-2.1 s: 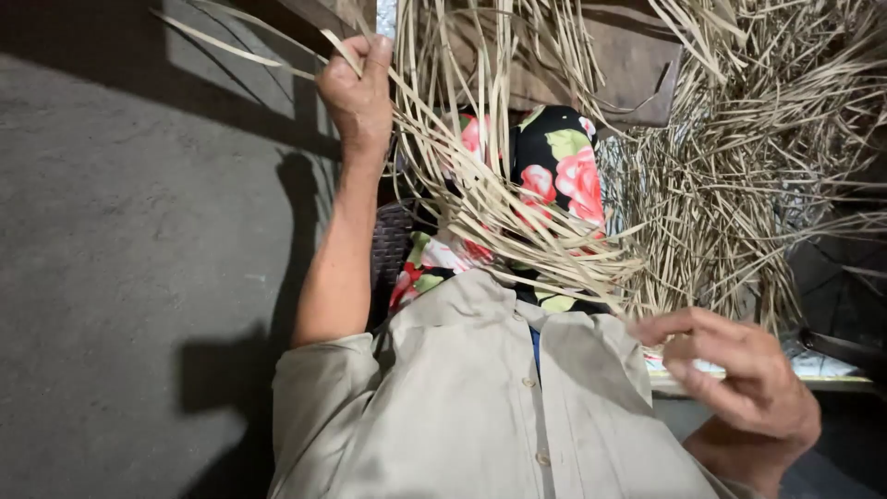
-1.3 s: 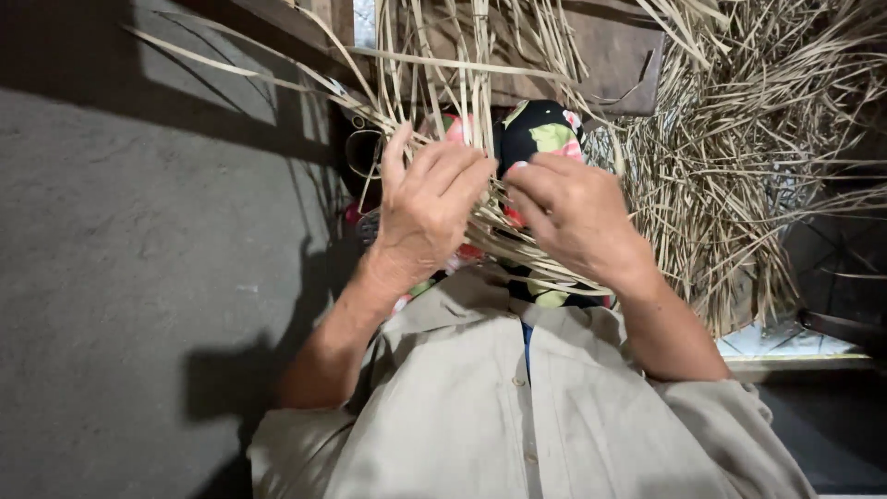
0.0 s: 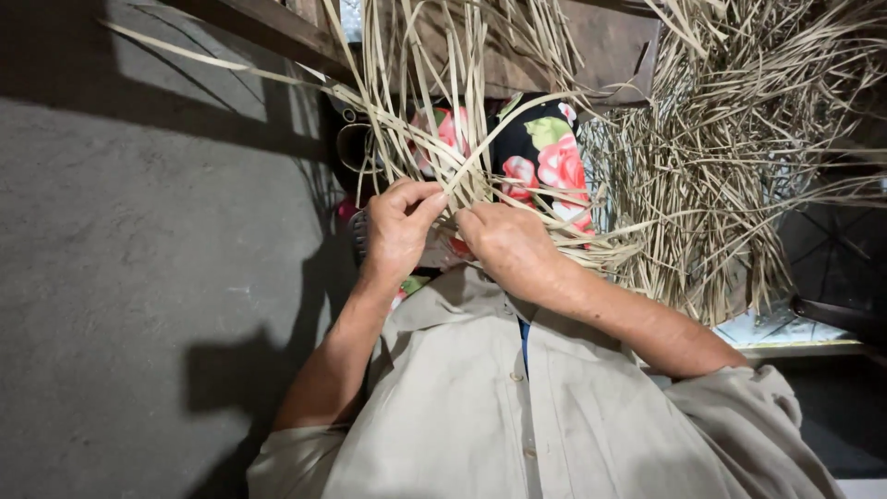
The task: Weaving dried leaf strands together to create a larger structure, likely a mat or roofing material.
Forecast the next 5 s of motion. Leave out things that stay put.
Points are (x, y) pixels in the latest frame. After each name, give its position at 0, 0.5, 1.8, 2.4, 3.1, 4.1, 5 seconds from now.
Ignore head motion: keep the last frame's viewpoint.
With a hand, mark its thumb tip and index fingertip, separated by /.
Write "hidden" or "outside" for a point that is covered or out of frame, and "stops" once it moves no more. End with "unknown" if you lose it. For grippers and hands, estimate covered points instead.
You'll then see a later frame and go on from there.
left hand: (446, 200)/(442, 193) (447, 190)/(441, 189) (446, 183)/(440, 184) (441, 186)/(444, 194) (439, 185)/(442, 191) (441, 186)/(445, 199) (455, 184)/(451, 195)
right hand: (464, 224)/(473, 231) (451, 182)/(454, 178) (443, 185)/(436, 180) (451, 214)/(453, 208) (470, 216)/(469, 220) (458, 208)/(480, 202) (481, 218)/(478, 215)

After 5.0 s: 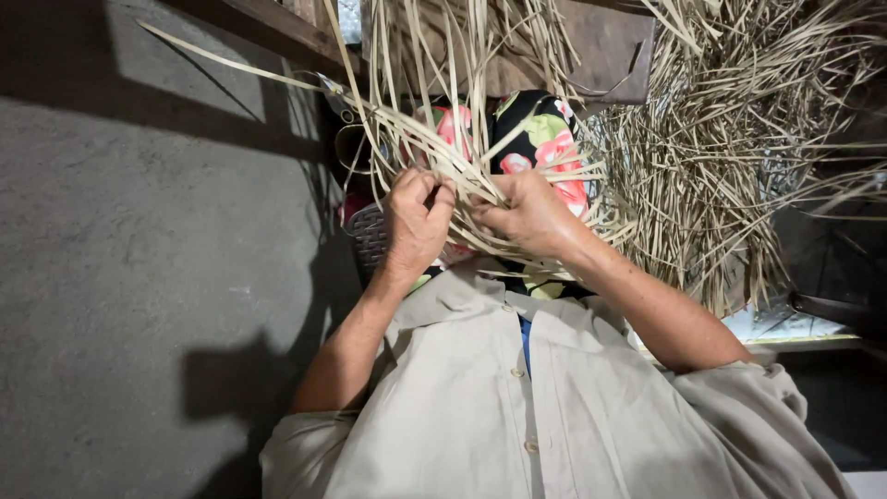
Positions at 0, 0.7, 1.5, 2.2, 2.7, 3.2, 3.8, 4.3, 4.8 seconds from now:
partly woven dried leaf piece: (464, 201) (470, 195) (465, 202) (463, 215) (477, 207) (474, 200) (483, 202) stops
single dried leaf strand: hidden hidden hidden hidden hidden hidden (574, 93) (628, 157) (541, 234)
left hand: (451, 184)/(447, 195) (460, 182)/(442, 216) (463, 199)/(444, 223) (353, 112)/(365, 128) (457, 182)/(445, 192) (443, 177)/(440, 192) (440, 217)/(441, 218) (510, 227)/(505, 226) (514, 230)/(512, 245)
right hand: (478, 216)/(475, 214) (486, 181)/(500, 177) (468, 195)/(480, 189) (505, 230)/(505, 231) (565, 229)/(570, 241) (579, 146)/(584, 142) (573, 166)/(566, 134) (647, 232)/(643, 235) (556, 242)/(547, 236)

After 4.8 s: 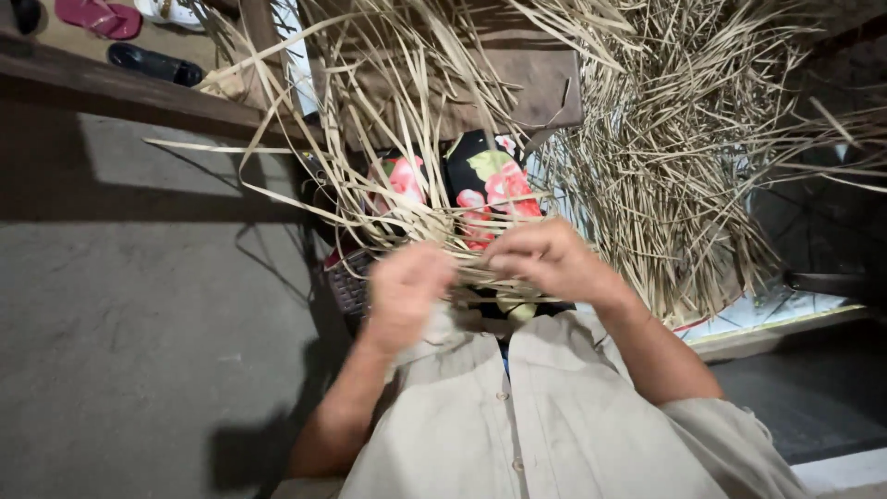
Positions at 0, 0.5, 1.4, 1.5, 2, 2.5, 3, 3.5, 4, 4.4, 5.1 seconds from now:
partly woven dried leaf piece: (437, 233) (437, 233) (437, 233) (437, 233) (437, 233) (437, 233) (423, 235) (420, 231) (413, 239) (421, 244) (422, 246)
single dried leaf strand: (478, 261) (474, 258) (403, 202) (408, 185) (427, 178) (413, 202) (414, 216) (407, 220) hidden hidden hidden
left hand: (449, 263)/(451, 276) (381, 253)/(433, 251) (267, 115)/(279, 124) (274, 104)/(291, 116) (337, 160)/(359, 176) (407, 208)/(409, 212) (395, 244)/(392, 253) (399, 232)/(402, 234) (387, 232)/(389, 242) (395, 236)/(395, 243) (400, 236)/(400, 248)
right hand: (496, 264)/(486, 261) (510, 251)/(516, 255) (580, 302)/(568, 304) (589, 319)/(583, 326) (521, 230)/(513, 229) (429, 220)/(423, 214) (498, 104)/(500, 104) (425, 252)/(429, 242) (420, 245)/(408, 243) (393, 231)/(378, 226) (397, 234)/(389, 231)

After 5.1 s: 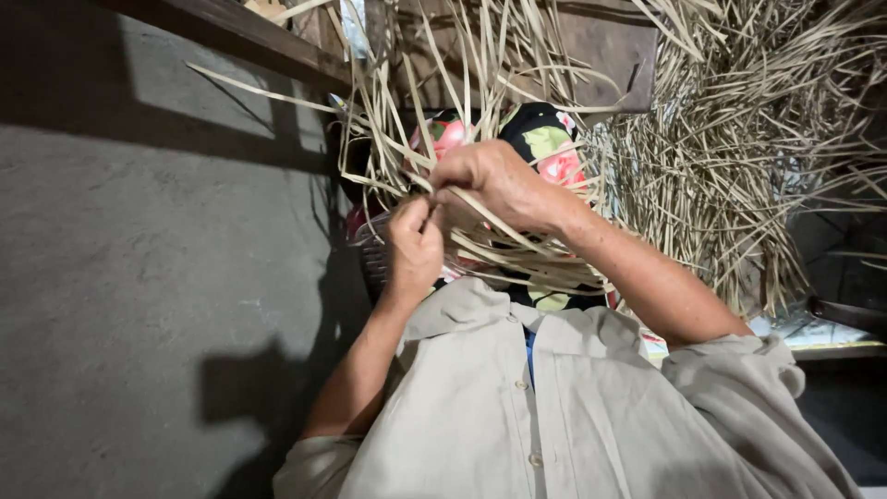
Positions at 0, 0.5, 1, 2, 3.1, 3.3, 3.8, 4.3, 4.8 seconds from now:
partly woven dried leaf piece: (462, 219) (467, 227) (458, 226) (457, 233) (456, 248) (453, 247) (479, 243) (477, 196) (477, 192)
left hand: (444, 206)/(443, 219) (453, 213)/(452, 225) (448, 209)/(447, 215) (306, 134)/(327, 162) (391, 257)/(416, 267) (403, 231)/(412, 212) (508, 207)/(514, 146) (425, 24)/(432, 23) (476, 186)/(469, 170)
right hand: (443, 203)/(435, 199) (444, 186)/(444, 187) (457, 199)/(477, 206) (479, 259)/(481, 255) (511, 259)/(501, 245) (508, 251)/(495, 232) (517, 251)/(511, 240) (509, 227)/(511, 217) (517, 216)/(523, 213)

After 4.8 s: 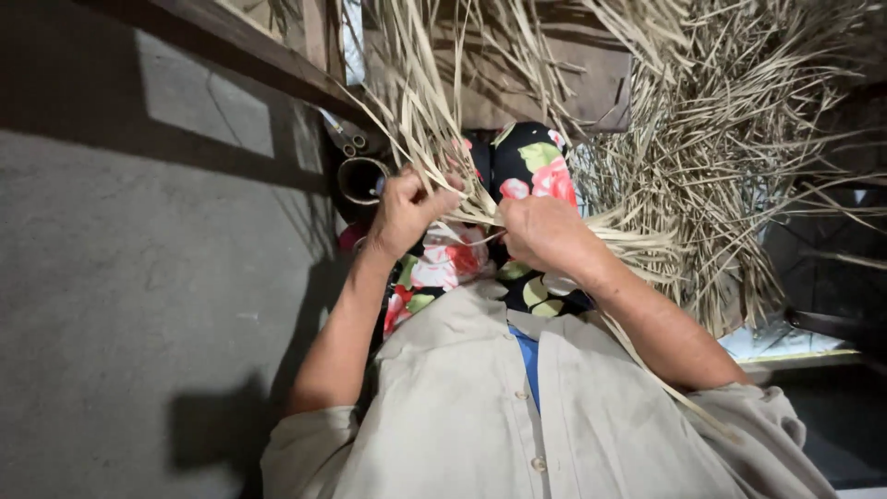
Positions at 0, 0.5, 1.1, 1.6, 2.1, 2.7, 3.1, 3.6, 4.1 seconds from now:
partly woven dried leaf piece: (474, 208) (472, 225) (480, 226) (481, 214) (490, 197) stops
single dried leaf strand: hidden hidden hidden hidden outside (621, 19) (595, 85) (505, 247) (492, 167)
left hand: (473, 202)/(465, 186) (440, 177)/(437, 195) (457, 180)/(437, 193) (481, 192)/(450, 200) (410, 179)/(424, 171) (358, 182)/(381, 186) (549, 233)/(534, 178) (480, 255)/(475, 276) (410, 232)/(457, 228)
right hand: (512, 231)/(518, 228) (510, 266)/(510, 248) (524, 291)/(523, 261) (614, 297)/(620, 214) (675, 100)/(668, 101) (739, 124)/(751, 111) (635, 202)/(614, 162) (526, 243)/(513, 240) (589, 213)/(575, 211)

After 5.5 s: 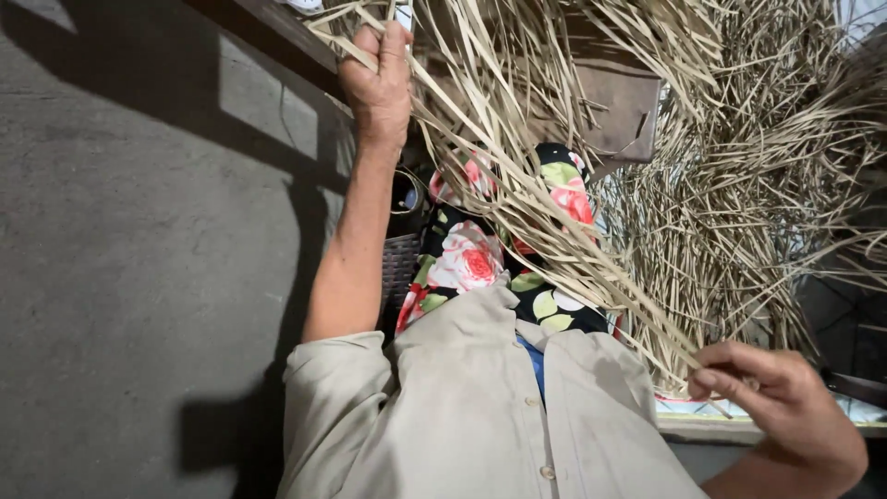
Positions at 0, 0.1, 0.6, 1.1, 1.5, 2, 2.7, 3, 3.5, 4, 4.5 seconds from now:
partly woven dried leaf piece: (506, 205) (506, 205) (506, 205) (506, 205) (506, 205) (519, 219) (506, 245) (505, 244) (500, 247) (501, 247) (496, 242)
single dried leaf strand: (534, 201) (546, 205) (586, 237) (547, 240) (543, 179) (519, 193) (508, 232) hidden hidden hidden hidden
left hand: (396, 32)/(407, 46) (410, 30)/(397, 55) (565, 238)/(585, 221) (547, 245)/(536, 242) (481, 209)/(488, 204) (504, 208)/(502, 202) (494, 234)/(486, 240) (497, 233)/(493, 241) (491, 235)/(485, 235) (493, 234)/(484, 234) (487, 233)/(492, 240)
right hand: (704, 382)/(691, 376) (710, 361)/(691, 353) (581, 256)/(581, 258) (560, 237)/(560, 233) (774, 150)/(779, 124) (548, 257)/(547, 209) (526, 274)/(529, 234) (502, 222)/(513, 218) (493, 234)/(498, 221) (495, 228)/(494, 226) (497, 249)/(489, 246)

